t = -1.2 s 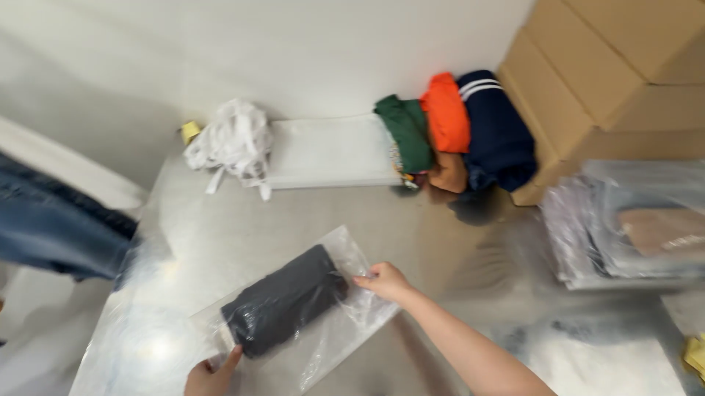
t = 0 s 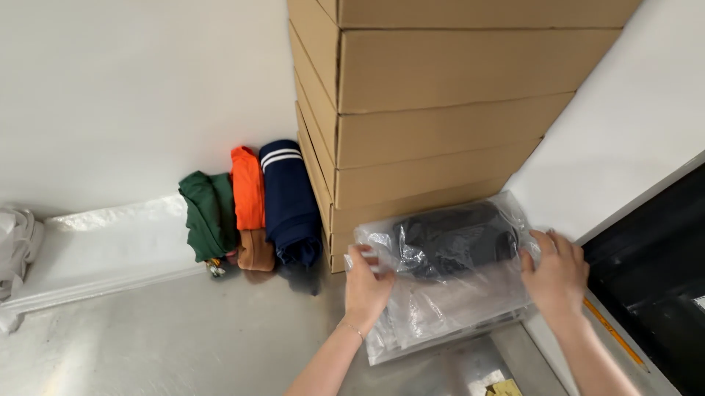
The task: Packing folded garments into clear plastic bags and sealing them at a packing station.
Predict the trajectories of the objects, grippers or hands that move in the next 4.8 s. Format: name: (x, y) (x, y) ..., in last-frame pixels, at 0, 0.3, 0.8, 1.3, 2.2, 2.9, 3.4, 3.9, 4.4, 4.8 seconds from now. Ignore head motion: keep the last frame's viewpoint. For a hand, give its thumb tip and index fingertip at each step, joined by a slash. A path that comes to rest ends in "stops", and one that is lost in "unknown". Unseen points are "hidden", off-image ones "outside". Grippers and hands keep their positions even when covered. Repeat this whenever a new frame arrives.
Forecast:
black garment in clear plastic bag: (449, 264) (441, 244) stops
empty clear plastic bag: (110, 247) (110, 247) (110, 247) (110, 247) (110, 247) (102, 272) outside outside outside outside
left hand: (387, 273)/(373, 255) (466, 287)/(447, 229) (465, 298)/(448, 235) (259, 364)/(226, 329) outside outside outside outside outside outside
right hand: (525, 252)/(530, 233) (471, 226)/(477, 202) (465, 228)/(469, 203) (438, 303)/(456, 269) (199, 287)/(200, 269) (176, 321)/(176, 324) outside outside (229, 382)/(243, 353) outside

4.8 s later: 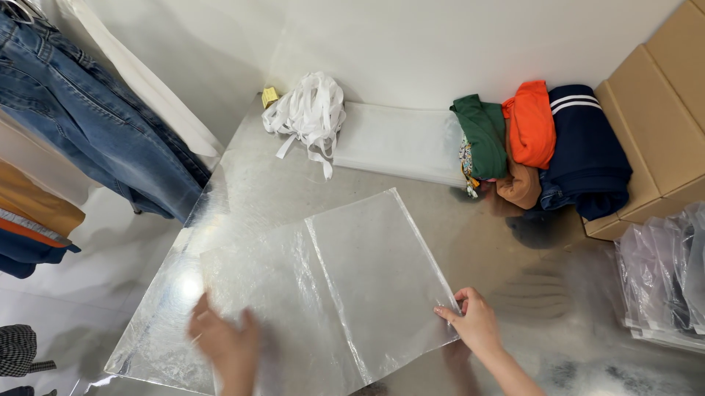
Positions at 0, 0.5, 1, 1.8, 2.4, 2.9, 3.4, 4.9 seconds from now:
empty clear plastic bag: (331, 303) (320, 304) (320, 293) (322, 294) (321, 293) (319, 283) (318, 273) (314, 297)
folded navy garment with white stripes: (586, 148) (586, 148) (586, 148) (586, 148) (586, 148) (586, 148) (603, 137) (487, 311)
left hand: (251, 311)/(214, 293) (444, 296)/(420, 298) (427, 290)/(421, 301) (426, 297)/(427, 303) (418, 316)/(419, 315) unknown
right hand: (437, 310)/(456, 305) (440, 323)/(455, 319) (432, 328)/(440, 334) (436, 325)/(442, 323) (421, 238)/(434, 248) (542, 184)/(578, 143) (601, 162)/(626, 130) (472, 293)/(491, 257)

